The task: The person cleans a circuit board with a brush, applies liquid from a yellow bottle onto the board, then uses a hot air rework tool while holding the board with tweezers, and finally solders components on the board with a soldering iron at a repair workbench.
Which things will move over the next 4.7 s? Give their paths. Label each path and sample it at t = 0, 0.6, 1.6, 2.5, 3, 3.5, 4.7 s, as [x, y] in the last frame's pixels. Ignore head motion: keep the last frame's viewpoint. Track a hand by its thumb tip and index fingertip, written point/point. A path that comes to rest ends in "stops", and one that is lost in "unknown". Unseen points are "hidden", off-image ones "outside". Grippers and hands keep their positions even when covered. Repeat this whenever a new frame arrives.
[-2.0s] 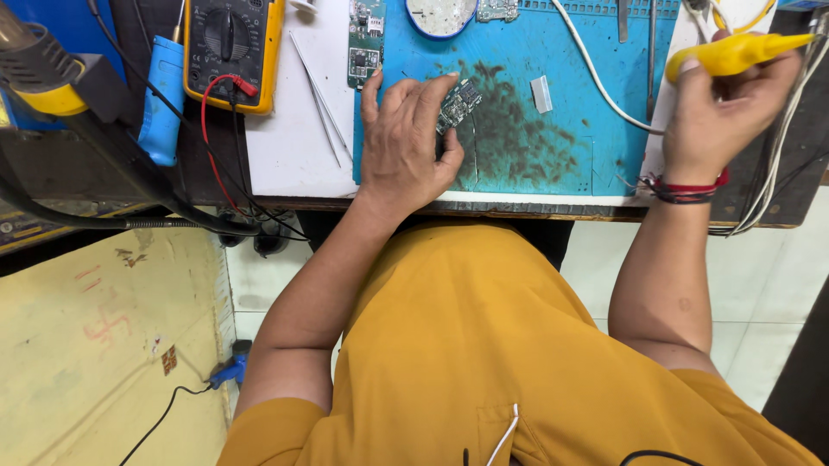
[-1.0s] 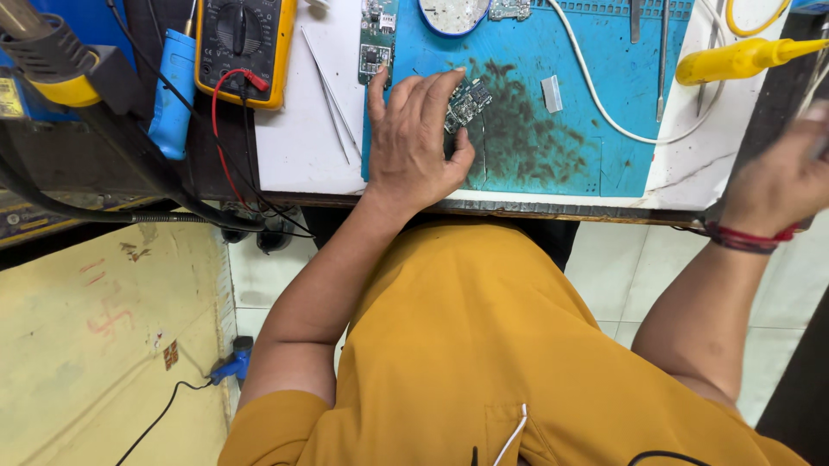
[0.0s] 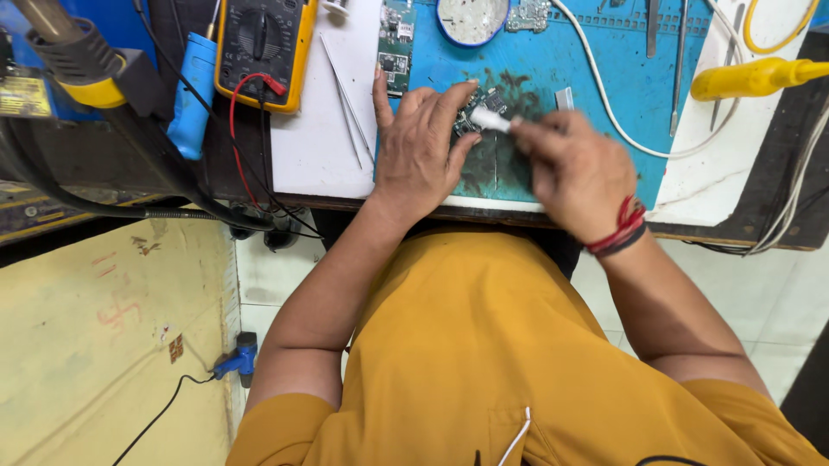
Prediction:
red and white toothbrush: [500, 123] [497, 130] [482, 122] [493, 117] [508, 98] [492, 113] [501, 127]
left hand: [479, 137]/[469, 77] [479, 142]/[474, 81] [481, 145]/[474, 77] [486, 152]/[442, 65] [484, 149]/[443, 67] [485, 145]/[442, 70] [489, 152]/[456, 85]
right hand: [534, 150]/[512, 129] [540, 149]/[510, 135] [523, 134]/[497, 116] [520, 139]/[509, 119] [532, 126]/[519, 103] [522, 142]/[508, 118] [538, 146]/[519, 130]

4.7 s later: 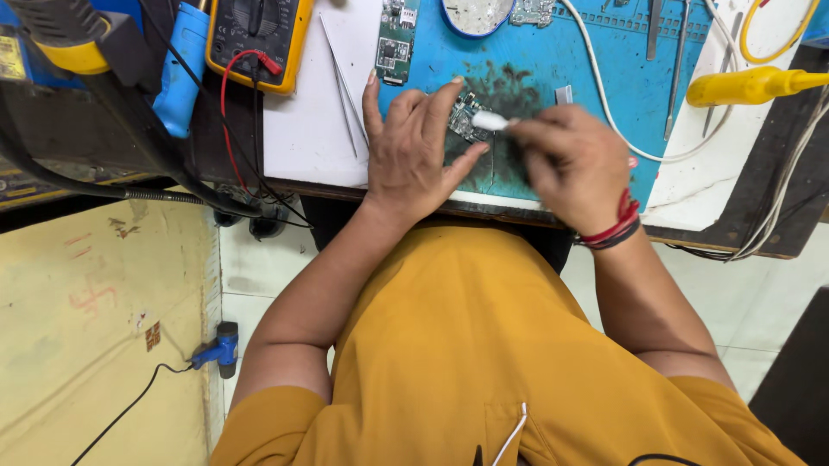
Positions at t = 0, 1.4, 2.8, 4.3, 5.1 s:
red and white toothbrush: [499, 123] [495, 113] [475, 118] [487, 104] [481, 106]
left hand: [485, 148]/[455, 78] [480, 151]/[458, 84] [479, 147]/[458, 79] [472, 160]/[448, 58] [473, 163]/[448, 51]
right hand: [535, 144]/[516, 127] [523, 135]/[508, 121] [507, 136]/[489, 118] [530, 111]/[492, 101] [515, 115]/[485, 104]

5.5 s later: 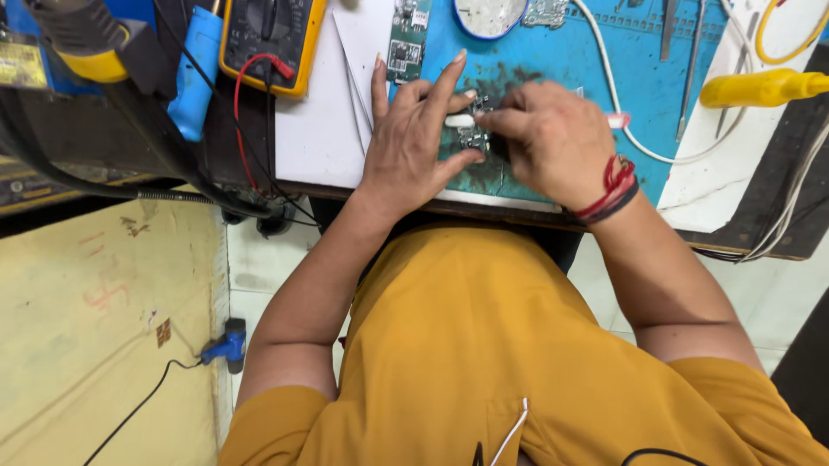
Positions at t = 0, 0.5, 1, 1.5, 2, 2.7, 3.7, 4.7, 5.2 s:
red and white toothbrush: [469, 120] [509, 106] [530, 108] [489, 129] [497, 114] [514, 105] [546, 82] [504, 115] [510, 93]
small green circuit board: [474, 131] [495, 126] [484, 124] [475, 120] [475, 126] stops
left hand: [481, 161]/[456, 52] [479, 155]/[466, 64] [479, 149]/[474, 76] [478, 152]/[455, 63] [480, 149]/[451, 59] [479, 145]/[462, 65] [478, 144]/[472, 73] [476, 147]/[475, 91] [473, 143]/[475, 90]
right hand: [514, 124]/[484, 115] [540, 117]/[525, 106] [553, 117]/[544, 109] [519, 140]/[500, 131] [527, 121]/[512, 117] [546, 111]/[532, 107] [577, 102]/[557, 86] [508, 113]/[528, 112] [519, 97]/[528, 96]

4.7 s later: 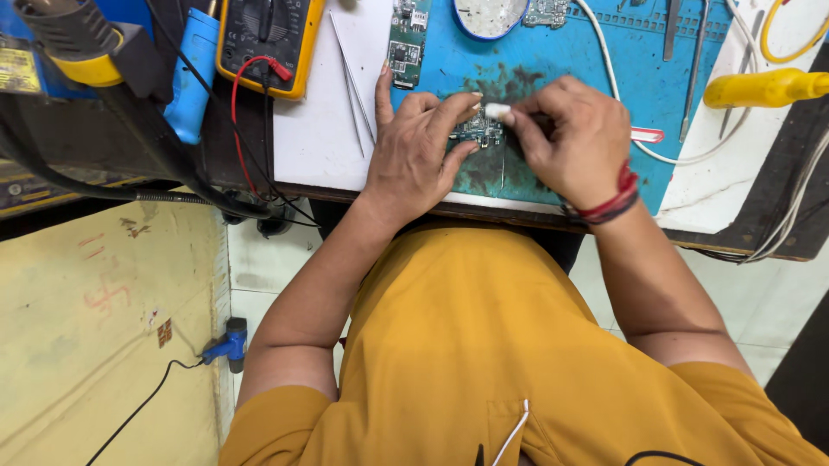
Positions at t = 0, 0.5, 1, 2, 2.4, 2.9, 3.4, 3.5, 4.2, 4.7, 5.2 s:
red and white toothbrush: [505, 115] [511, 94] [608, 69] stops
black and yellow hot air gun: [91, 69] [91, 69] [91, 69] [417, 101] [521, 136] [215, 243] [226, 307] [242, 311] [435, 153] [451, 49] [439, 42]
metal tweezers: [351, 87] [351, 87] [351, 87] [351, 87] [351, 87] [351, 87] [353, 93] [384, 129] [601, 167] [525, 110] [539, 124]
left hand: [476, 147]/[475, 91] [473, 143]/[475, 90] [438, 154]/[415, 121] [378, 180]/[344, 155] [461, 283]/[449, 252] [159, 320]/[147, 270] [102, 410]/[100, 342] [94, 404]/[115, 330] [429, 95]/[407, 110] outside/[450, 2] outside
right hand: [509, 113]/[529, 112] [520, 97]/[529, 96] [481, 144]/[494, 103] [439, 197]/[432, 193] [455, 156]/[440, 133] [358, 128]/[382, 99] [391, 124]/[390, 93] [422, 148]/[416, 123] [555, 170]/[561, 155] [486, 141]/[503, 96] [521, 121]/[528, 91]

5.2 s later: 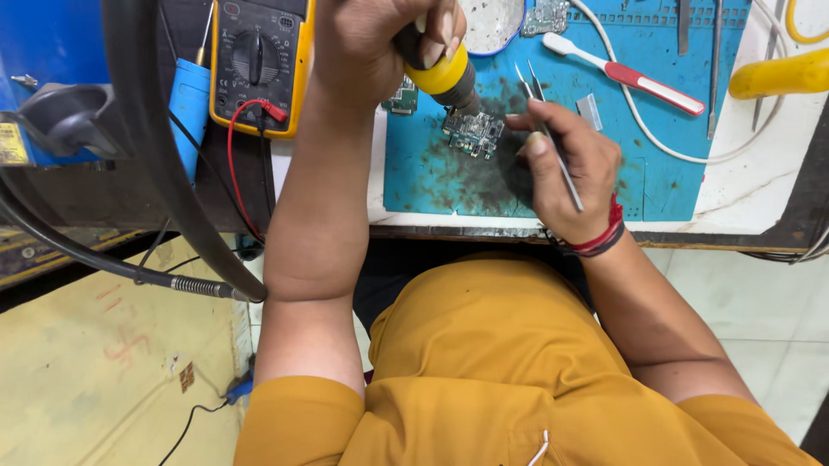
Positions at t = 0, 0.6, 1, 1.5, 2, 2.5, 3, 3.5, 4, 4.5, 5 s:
black and yellow hot air gun: [434, 65] [443, 67] [450, 72] [453, 72] [457, 75] [460, 82] [465, 87] [465, 85] [467, 85] [470, 81] [475, 88]
metal tweezers: [549, 136] [574, 135] [578, 144] [580, 143] [580, 143] [581, 143] [583, 144] [583, 142] [588, 141] stops
left hand: [431, 7]/[448, 16] outside/[450, 28] outside/[456, 32] outside/[465, 32] [473, 0]/[470, 34] outside/[478, 34] [486, 5]/[489, 38] [485, 1]/[486, 38] [486, 3]/[488, 39] outside/[487, 33] [502, 6]/[505, 34]
right hand: [529, 134]/[533, 103] [543, 137]/[551, 121] [539, 142]/[552, 135] [539, 142]/[552, 134] [540, 141]/[553, 140] [539, 142]/[553, 140] [544, 140]/[558, 141] [544, 140]/[557, 138] [548, 136]/[563, 138] [556, 138]/[566, 138] [559, 138]/[567, 137]

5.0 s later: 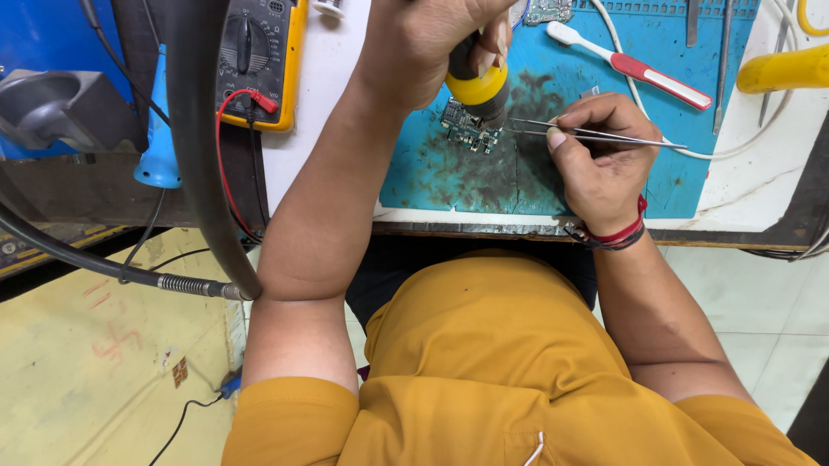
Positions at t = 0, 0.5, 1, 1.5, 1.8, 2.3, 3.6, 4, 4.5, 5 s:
black and yellow hot air gun: [475, 79] [473, 88] [468, 90] [469, 94] [470, 94] [470, 82] [448, 69] stops
metal tweezers: [595, 133] [593, 134] [594, 136] [592, 137] [591, 137] [593, 137] [574, 139] stops
left hand: outside/[507, 22] outside/[527, 14] [513, 0]/[524, 16] [516, 4]/[515, 37] [518, 2]/[522, 28] outside/[504, 27] outside/[468, 8] stops
right hand: [560, 132]/[568, 131] [557, 134]/[567, 132] [556, 134]/[567, 134] [551, 137]/[563, 136] [549, 138]/[563, 137] [551, 136]/[563, 135] [535, 134]/[546, 127] stops

